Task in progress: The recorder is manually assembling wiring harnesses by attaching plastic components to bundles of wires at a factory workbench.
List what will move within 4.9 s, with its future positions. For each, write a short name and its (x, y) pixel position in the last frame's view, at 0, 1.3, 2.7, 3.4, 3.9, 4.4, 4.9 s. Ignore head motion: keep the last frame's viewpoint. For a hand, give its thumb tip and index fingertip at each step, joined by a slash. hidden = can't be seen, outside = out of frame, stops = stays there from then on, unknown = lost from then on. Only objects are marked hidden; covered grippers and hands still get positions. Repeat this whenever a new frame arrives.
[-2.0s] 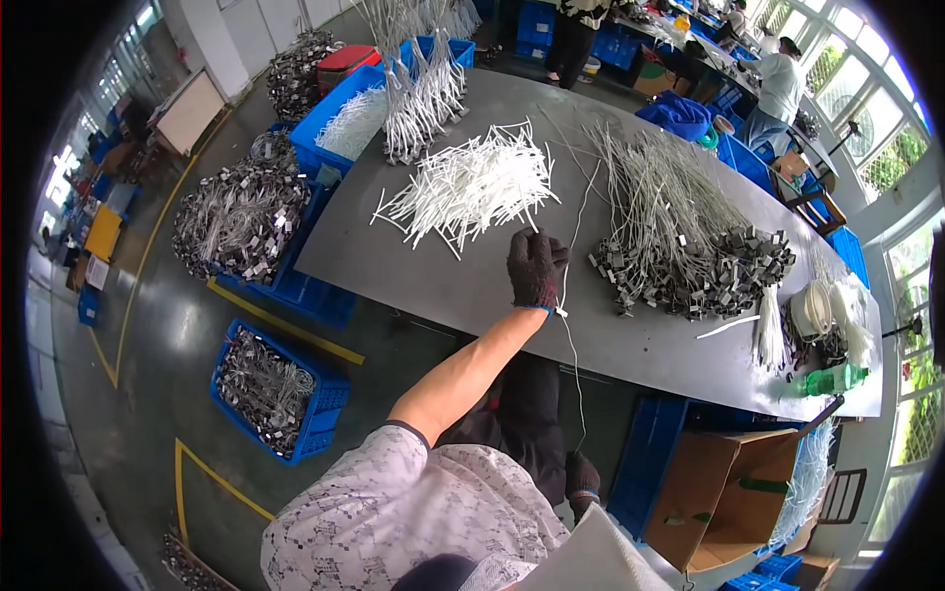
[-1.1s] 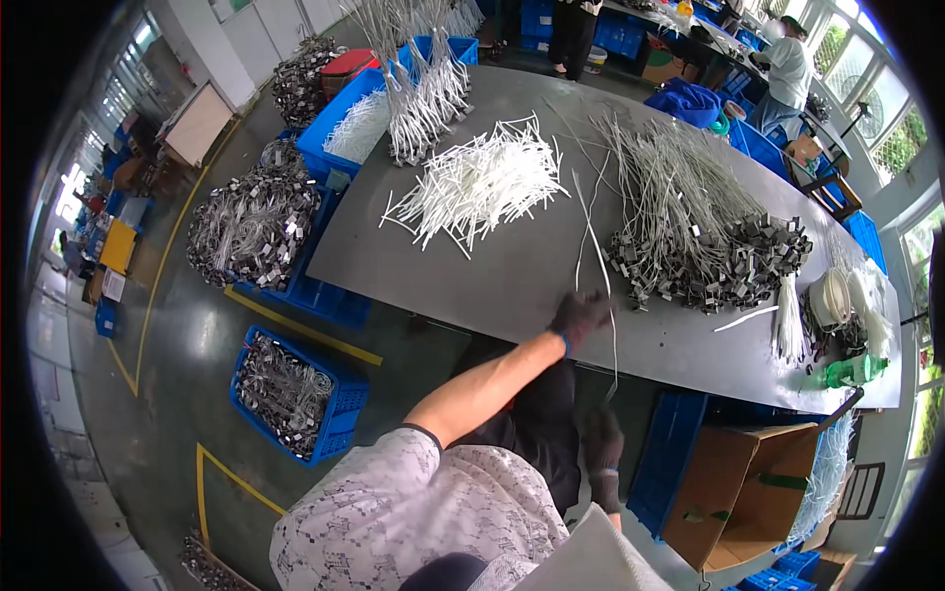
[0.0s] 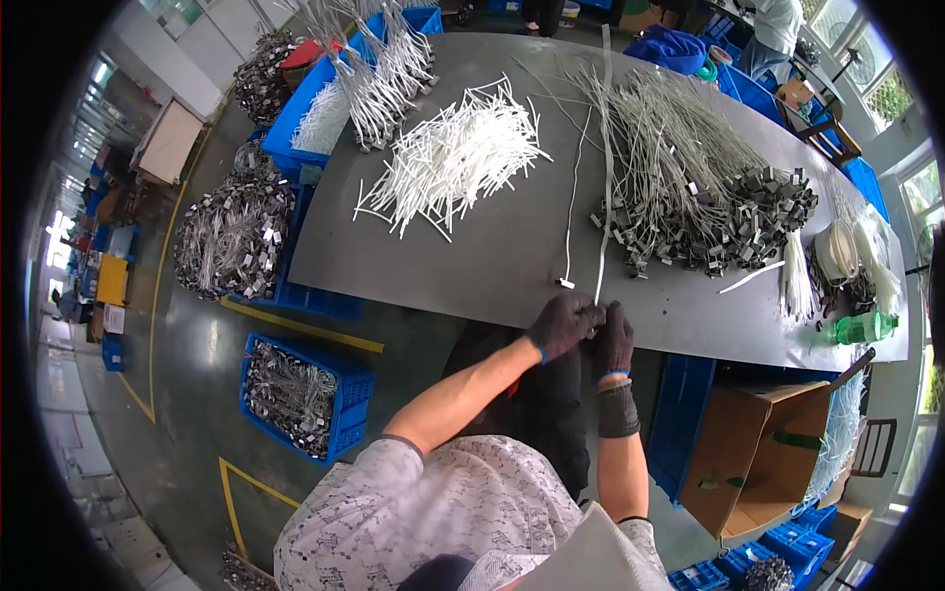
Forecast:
thin wire with metal connector: (608, 185) (541, 174) stops
white plastic sleeve: (601, 270) (539, 228) stops
thin wire with metal connector: hidden (648, 283) (625, 333) (593, 327) (588, 262) (605, 237) (579, 195)
white plastic sleeve: hidden (473, 238) (587, 258) (576, 228) (582, 237) (607, 321) (574, 249)
left hand: (602, 313)/(597, 316) (486, 262)/(487, 268) (599, 275)/(603, 282) (584, 256)/(583, 263) (582, 228)/(585, 236) (613, 295)/(610, 302) (577, 277)/(566, 284)
right hand: (596, 318)/(605, 305) (630, 331)/(625, 326) (595, 444)/(592, 434) (593, 440)/(591, 437) (596, 387)/(594, 385) (605, 355)/(599, 350) (605, 267)/(593, 281)

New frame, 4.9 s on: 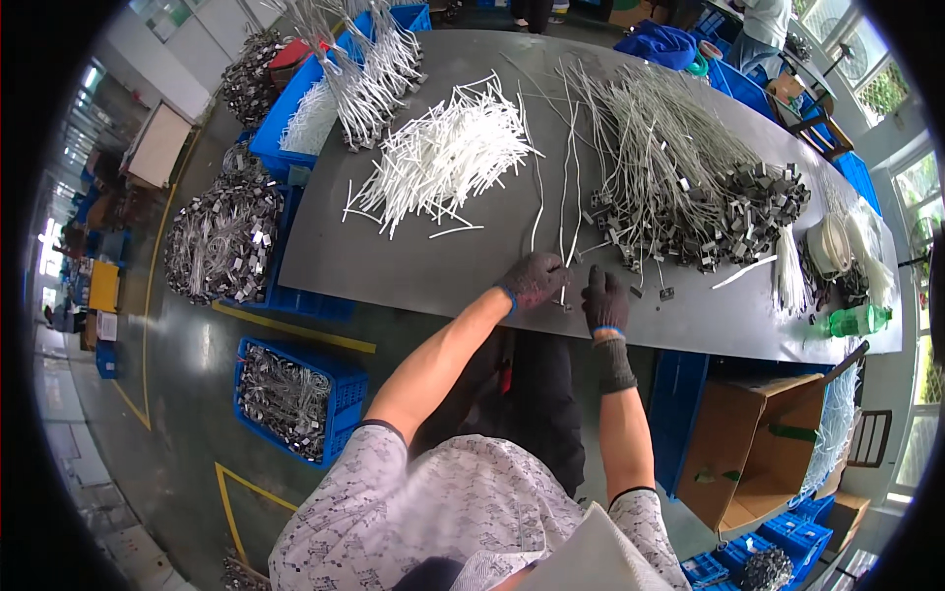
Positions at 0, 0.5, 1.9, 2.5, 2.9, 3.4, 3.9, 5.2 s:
thin wire with metal connector: (577, 192) (551, 181) (551, 181) (551, 181) hidden hidden hidden hidden
white plastic sleeve: (571, 247) (543, 236) (543, 236) (543, 236) hidden hidden hidden hidden
thin wire with metal connector: hidden (633, 269) (598, 328) (593, 189) (558, 191) hidden hidden hidden
white plastic sleeve: (456, 229) (459, 233) (579, 225) (601, 297) hidden hidden hidden hidden
thin wire with metal connector: hidden hidden hidden hidden (646, 295) (657, 252) (634, 355) (594, 295)
white plastic sleeve: hidden hidden hidden hidden hidden hidden (523, 245) (592, 265)
left hand: (575, 275)/(564, 281) (449, 235)/(445, 234) (583, 239)/(584, 248) (612, 332)/(612, 328) (558, 249)/(553, 255) (471, 208)/(456, 211) (522, 260)/(522, 260) (586, 270)/(580, 276)
right hand: (602, 265)/(590, 278) (614, 289)/(605, 292) (588, 437)/(586, 432) (597, 336)/(612, 317) (646, 339)/(671, 336) (652, 282)/(644, 292) (601, 463)/(603, 463) (590, 402)/(592, 394)

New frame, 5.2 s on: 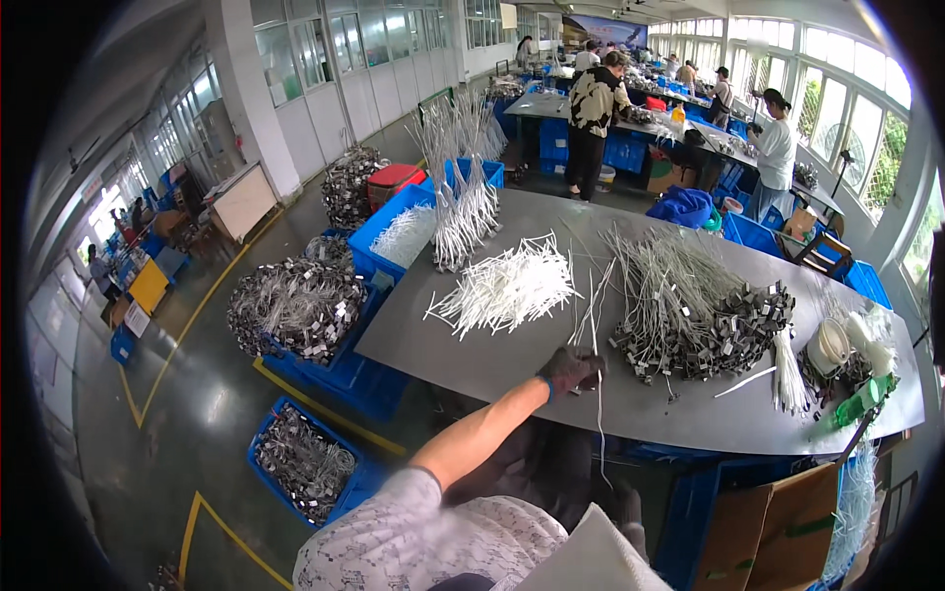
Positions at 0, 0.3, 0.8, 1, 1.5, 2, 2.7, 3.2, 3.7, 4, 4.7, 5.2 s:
thin wire with metal connector: (600, 387) (587, 315) (575, 311) hidden hidden hidden hidden hidden hidden hidden hidden hidden
white plastic sleeve: (596, 355) (589, 383) (566, 347) hidden hidden hidden hidden hidden hidden hidden hidden hidden
thin wire with metal connector: hidden hidden hidden hidden (636, 385) (623, 447) (609, 433) (589, 455) (591, 428) (601, 370) hidden hidden
white plastic sleeve: hidden hidden hidden hidden hidden hidden (548, 363) (577, 360) (573, 322) (599, 354) hidden hidden
left hand: (592, 356)/(588, 365) (600, 410)/(594, 412) (586, 370)/(583, 382) (560, 357)/(553, 361) (477, 324)/(459, 315) (481, 347)/(469, 336) (560, 385)/(562, 379) (591, 377)/(591, 379) (576, 340)/(578, 341) (608, 371)/(604, 377) (552, 346)/(546, 349) (507, 341)/(502, 339)
right hand: (597, 490)/(599, 486) (602, 421)/(598, 417) (632, 394)/(646, 386) (650, 394)/(664, 388) (619, 428)/(613, 427) (618, 539)/(618, 539) (592, 518)/(593, 518) (595, 537)/(593, 534) (598, 528)/(597, 528) (595, 495)/(595, 487) (635, 413)/(652, 408) (628, 405)/(636, 399)

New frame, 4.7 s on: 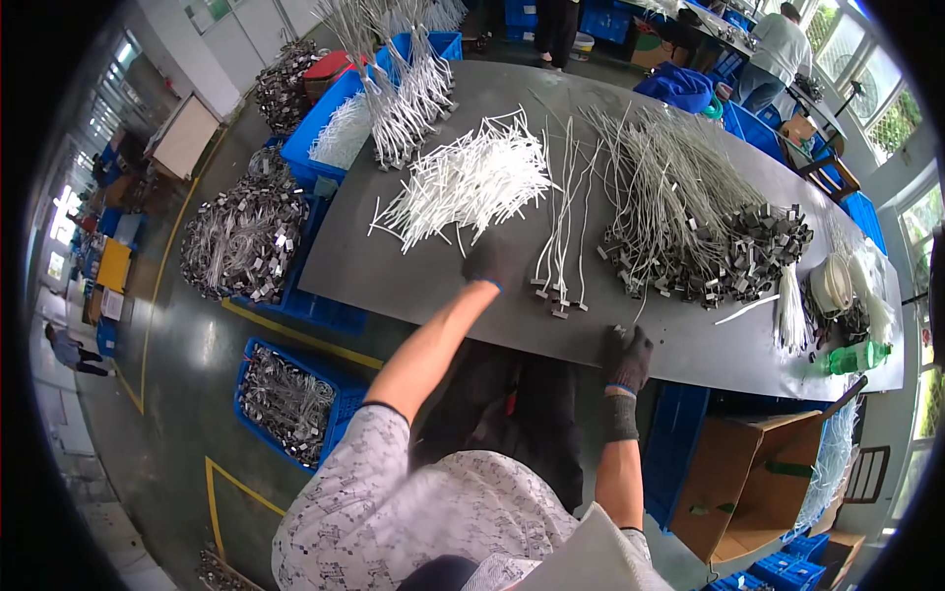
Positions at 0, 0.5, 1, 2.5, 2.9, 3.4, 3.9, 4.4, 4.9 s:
thin wire with metal connector: (644, 300) (635, 283) (617, 371) (568, 371) (568, 341) (574, 230) hidden hidden hidden
white plastic sleeve: hidden hidden (521, 266) (543, 244) (575, 312) (570, 301) hidden hidden hidden
thin wire with metal connector: hidden hidden hidden hidden hidden hidden hidden (625, 267) (621, 355)
left hand: (515, 243)/(508, 246) (458, 235)/(453, 232) (522, 278)/(521, 281) (556, 262)/(558, 272) (583, 347)/(579, 341) (577, 340)/(572, 343) (470, 246)/(465, 255) (441, 250)/(429, 252) (484, 269)/(485, 272)
right hand: (622, 332)/(641, 325) (613, 322)/(622, 314) (585, 484)/(585, 479) (575, 463)/(575, 458) (573, 446)/(578, 438) (586, 336)/(589, 323) (607, 283)/(618, 269) (625, 303)/(634, 292) (588, 471)/(588, 470)

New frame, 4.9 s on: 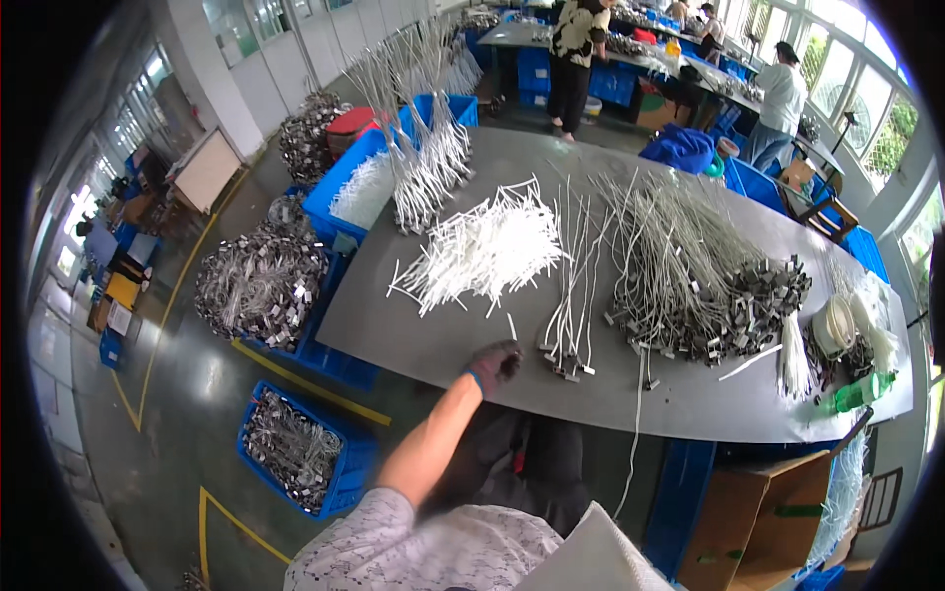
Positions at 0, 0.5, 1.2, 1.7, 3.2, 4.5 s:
thin wire with metal connector: (636, 428) (598, 404) (597, 332) (575, 393) hidden hidden
white plastic sleeve: (512, 328) (553, 310) (600, 344) (549, 322) hidden hidden
thin wire with metal connector: hidden hidden hidden hidden (639, 424) (597, 414)
left hand: (515, 343)/(516, 346) (579, 324)/(582, 328) (612, 364)/(610, 375) (538, 288)/(551, 295) (492, 326)/(485, 328) (595, 369)/(597, 373)
right hand: (598, 538)/(597, 537) (599, 507)/(597, 505) (597, 461)/(598, 456) (594, 484)/(598, 486) (604, 530)/(604, 529) (598, 492)/(595, 488)

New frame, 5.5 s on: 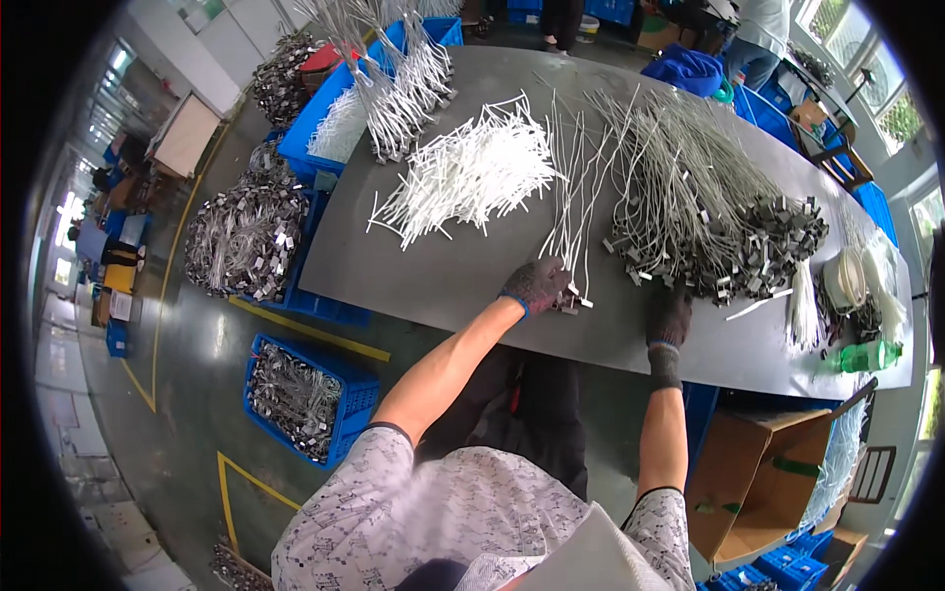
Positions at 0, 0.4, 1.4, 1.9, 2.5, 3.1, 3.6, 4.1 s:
thin wire with metal connector: hidden (687, 288) (594, 349) (599, 349) (606, 201) hidden hidden hidden
white plastic sleeve: hidden hidden (564, 239) (583, 273) (610, 295) hidden hidden hidden
thin wire with metal connector: hidden hidden hidden hidden hidden (668, 284) (670, 331) (627, 376)
left hand: (569, 272)/(559, 274) (486, 220)/(468, 222) (589, 271)/(591, 271) (589, 300)/(588, 300) (612, 336)/(603, 338) (494, 236)/(481, 237) (441, 228)/(433, 230) (488, 267)/(493, 274)
right hand: (660, 284)/(678, 275) (688, 309)/(695, 311) (602, 435)/(601, 430) (602, 453)/(601, 447) (638, 339)/(634, 321) (659, 308)/(663, 317) (655, 408)/(660, 403) (606, 487)/(605, 479)

